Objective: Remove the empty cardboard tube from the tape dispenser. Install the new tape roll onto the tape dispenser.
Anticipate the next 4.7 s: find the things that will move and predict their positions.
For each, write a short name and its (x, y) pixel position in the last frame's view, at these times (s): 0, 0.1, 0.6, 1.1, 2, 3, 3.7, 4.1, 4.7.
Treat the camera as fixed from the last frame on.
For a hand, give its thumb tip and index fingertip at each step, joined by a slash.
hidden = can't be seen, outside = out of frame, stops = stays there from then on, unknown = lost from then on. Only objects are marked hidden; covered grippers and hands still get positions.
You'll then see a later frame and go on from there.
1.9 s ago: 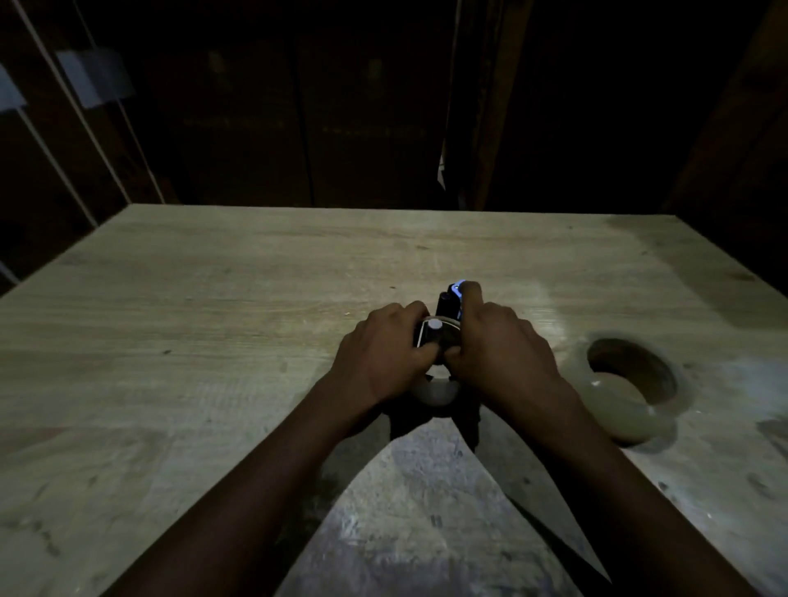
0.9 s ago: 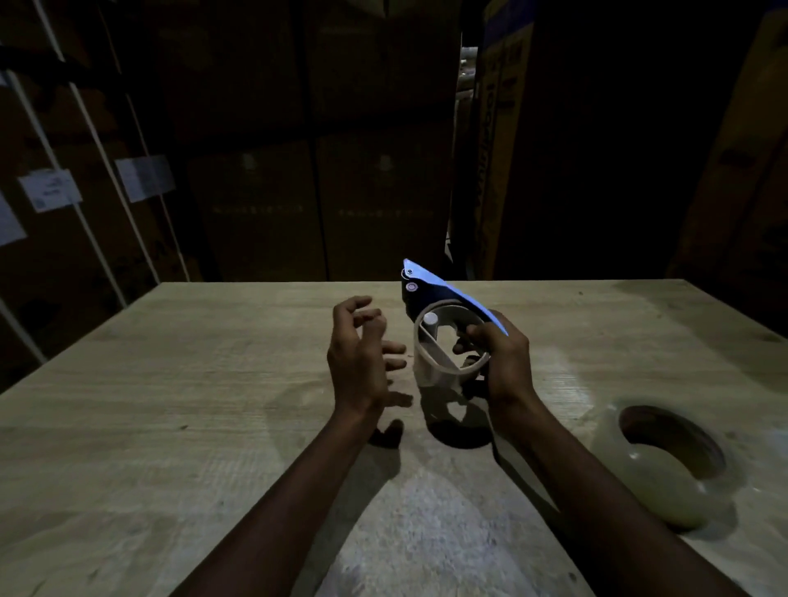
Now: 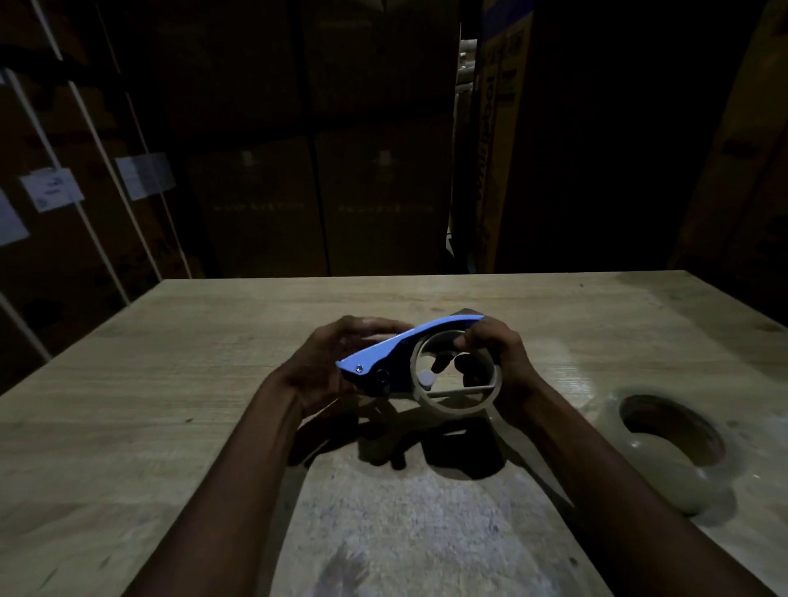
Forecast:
blue tape dispenser: (412, 357) (410, 360) (407, 344) (398, 325) (360, 310) (368, 314) (408, 380) (431, 383) (420, 387)
empty cardboard tube: (456, 373) (452, 375) (449, 341) (444, 317) (474, 307) (473, 312) (475, 327) (483, 332) (486, 333)
clear tape roll: (667, 448) (667, 448) (667, 448) (667, 448) (667, 448) (667, 448) (667, 448) (667, 448) (643, 440)
left hand: (378, 325)/(406, 339) (393, 348)/(409, 362) (406, 336)/(419, 349) (412, 309)/(408, 327) (358, 296)/(364, 320) (357, 301)/(366, 323) (407, 352)/(399, 377) (425, 351)/(416, 344) (599, 414)/(613, 373)
right hand: (460, 343)/(441, 339) (456, 345)/(437, 338) (456, 314)/(446, 318) (413, 344)/(458, 287) (511, 301)/(442, 317) (455, 334)/(507, 287) (465, 325)/(478, 294) (494, 340)/(497, 331) (602, 454)/(630, 410)

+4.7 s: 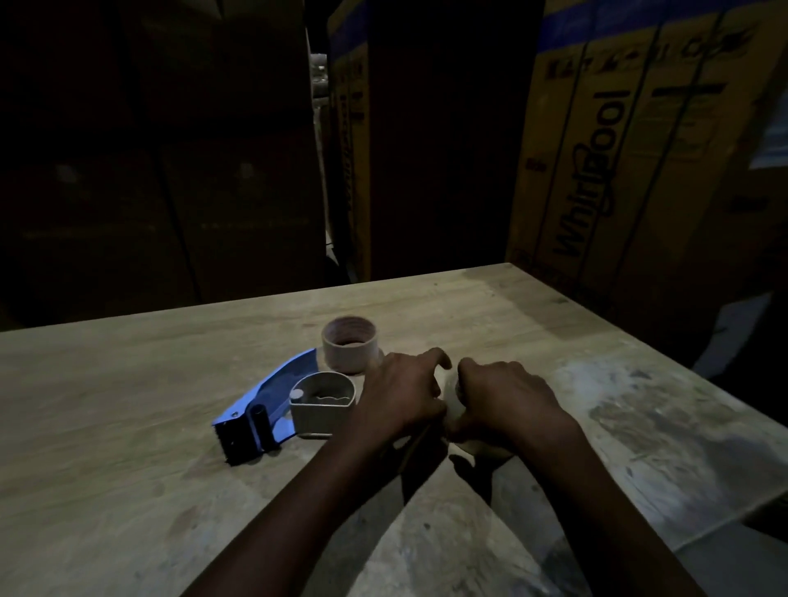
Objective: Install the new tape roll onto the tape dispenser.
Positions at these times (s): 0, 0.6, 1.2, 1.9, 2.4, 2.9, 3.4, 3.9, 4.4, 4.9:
blue tape dispenser: (283, 409) (229, 404) (188, 406) (188, 406) (237, 391) (231, 402) stops
clear tape roll: (474, 409) (385, 343) (322, 338) (418, 383) (417, 380) (417, 380) (421, 386) (419, 380) (326, 330) (269, 364)
left hand: (442, 395)/(450, 358) (360, 347)/(356, 320) (304, 346)/(301, 318) (394, 390)/(394, 375) (239, 308)/(253, 305) (235, 353)/(232, 344) (387, 383)/(376, 333) (414, 400)/(396, 342) (284, 325)/(271, 291) (198, 381)/(196, 356)
right hand: (443, 429)/(462, 387) (356, 358)/(374, 348) (308, 366)/(310, 345) (407, 406)/(408, 374) (236, 331)/(251, 310) (296, 412)/(289, 389) (400, 359)/(406, 348) (412, 418)/(410, 379) (347, 348)/(315, 296) (291, 394)/(285, 358)

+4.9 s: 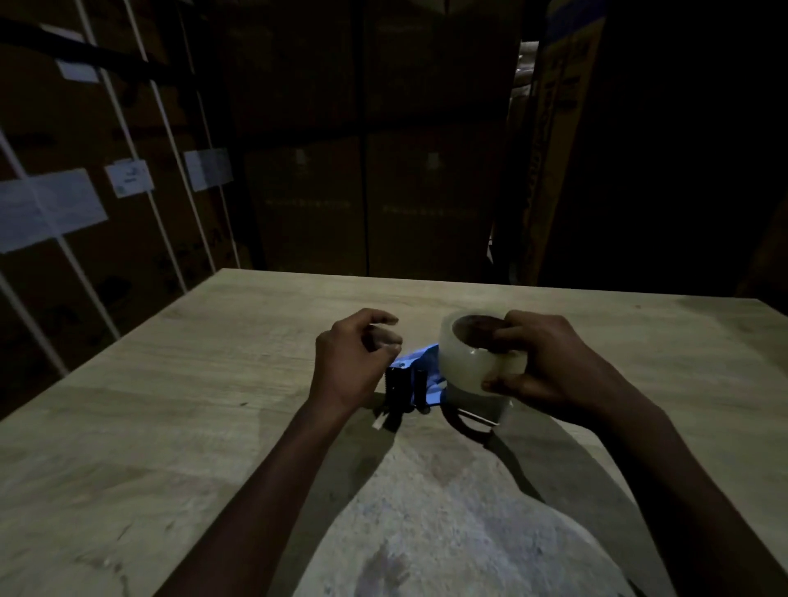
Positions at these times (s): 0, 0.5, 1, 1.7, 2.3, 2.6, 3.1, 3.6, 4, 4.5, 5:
blue tape dispenser: (427, 382) (427, 382) (427, 382) (427, 382) (427, 382) (427, 382) (434, 376) (427, 375) (434, 374) (444, 374) (451, 377)
clear tape roll: (480, 352) (483, 350) (482, 357) (479, 356) (479, 362) (482, 376) (478, 394) (476, 394) (479, 401) (491, 401) (498, 403)
left hand: (395, 347)/(398, 325) (400, 348)/(402, 326) (402, 359)/(408, 332) (411, 354)/(410, 351) (411, 366)/(408, 346) (410, 373)/(406, 362) (400, 395)/(393, 398) (385, 390)/(386, 391) (388, 377)/(387, 368) (396, 365)/(397, 368) (406, 366)/(406, 363)
right hand: (482, 387)/(478, 348) (482, 385)/(484, 353) (479, 390)/(478, 359) (476, 387)/(472, 356) (475, 394)/(470, 355) (470, 404)/(463, 368) (478, 424)/(467, 376) (453, 372)/(436, 333) (481, 369)/(456, 333) (487, 365)/(470, 331) (501, 361)/(482, 335)

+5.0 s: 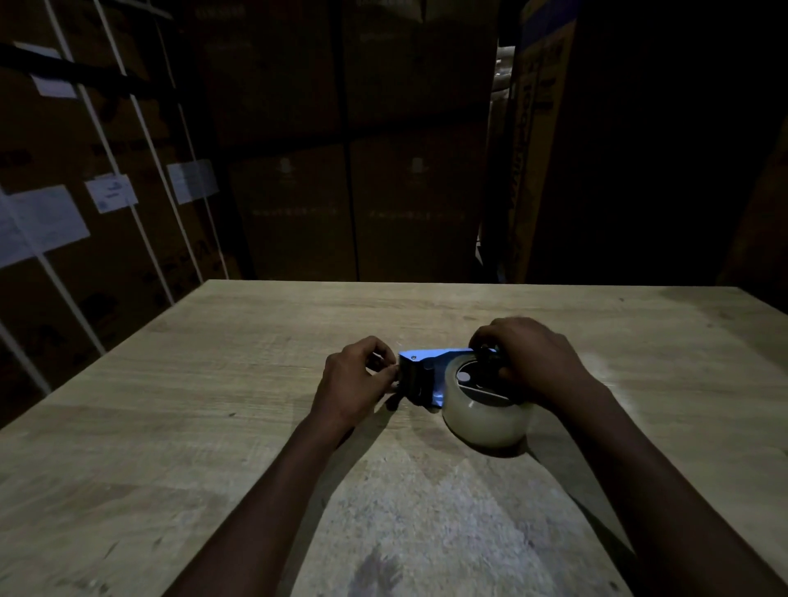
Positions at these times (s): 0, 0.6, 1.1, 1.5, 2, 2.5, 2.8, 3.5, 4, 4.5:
left hand: (394, 367)/(394, 365) (395, 368)/(394, 362) (402, 382)/(400, 380) (394, 371)/(393, 372) (395, 369)/(395, 366) (397, 364)/(398, 364) (394, 366)/(395, 367) (400, 391)/(402, 383) stops
right hand: (488, 358)/(469, 333) (485, 363)/(471, 335) (427, 387)/(471, 386) (432, 390)/(470, 393) stops

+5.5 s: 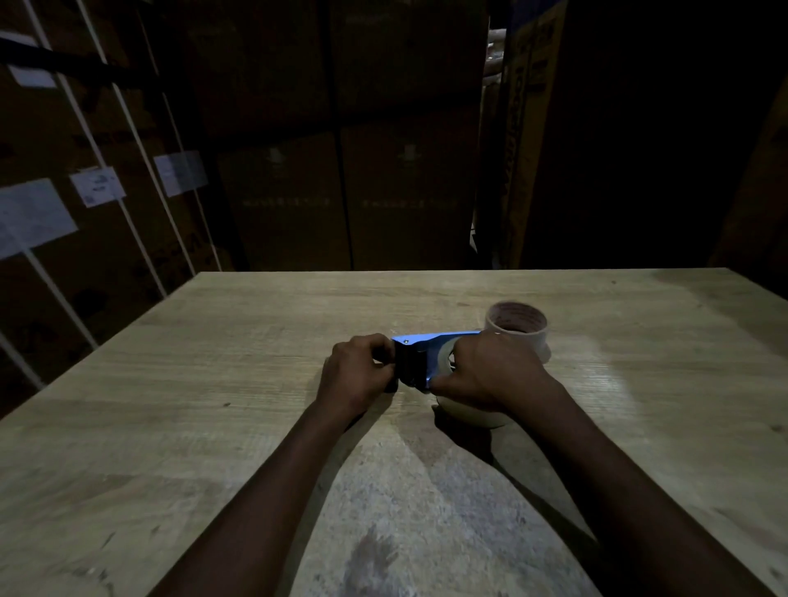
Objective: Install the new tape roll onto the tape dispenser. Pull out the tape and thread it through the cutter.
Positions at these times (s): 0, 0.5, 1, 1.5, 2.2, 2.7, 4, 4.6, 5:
blue tape dispenser: (431, 358) (431, 356) (432, 359) (432, 360) (434, 364) (427, 334) (421, 307) (415, 311) (405, 325)
clear tape roll: (474, 385) (474, 384) (480, 382) (479, 384) (481, 388) (440, 364) hidden (406, 362) (403, 361)
left hand: (396, 372)/(401, 363) (391, 352)/(393, 366) (393, 372)/(395, 366) (389, 350)/(390, 367) (392, 376)/(400, 371) (374, 303)/(394, 336) (394, 297)/(401, 291) (385, 292)/(396, 286) (367, 286)/(388, 278)
right hand: (426, 376)/(464, 379) (427, 376)/(464, 380) (469, 311)/(478, 308) (470, 355)/(474, 333) (473, 348)/(485, 339) (460, 337)/(464, 324) (405, 322)/(422, 322) (404, 310)/(409, 325) (391, 325)/(415, 341)

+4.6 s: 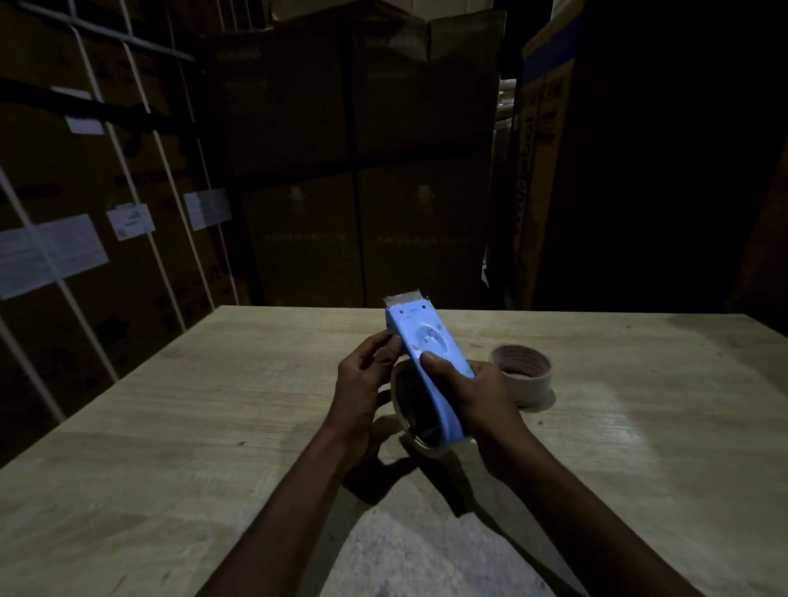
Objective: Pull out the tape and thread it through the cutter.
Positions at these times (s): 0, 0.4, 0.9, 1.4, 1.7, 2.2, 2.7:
blue tape dispenser: (430, 357) (420, 371) (431, 386) (436, 385) (435, 381) (431, 397) (431, 395)
clear tape roll: (421, 409) (418, 408) (441, 388) (461, 372) (473, 361) (466, 372) (467, 372)
left hand: (402, 338)/(412, 332) (384, 331)/(405, 324) (389, 360)/(392, 347) (393, 355)/(386, 379) (351, 342)/(366, 346) (378, 387)/(395, 359) (394, 385)/(392, 382)
right hand: (420, 357)/(424, 371) (407, 372)/(429, 387) (423, 402)/(451, 387) (430, 399)/(465, 392) (428, 406)/(457, 387) (419, 419)/(438, 388) (418, 415)/(446, 391)

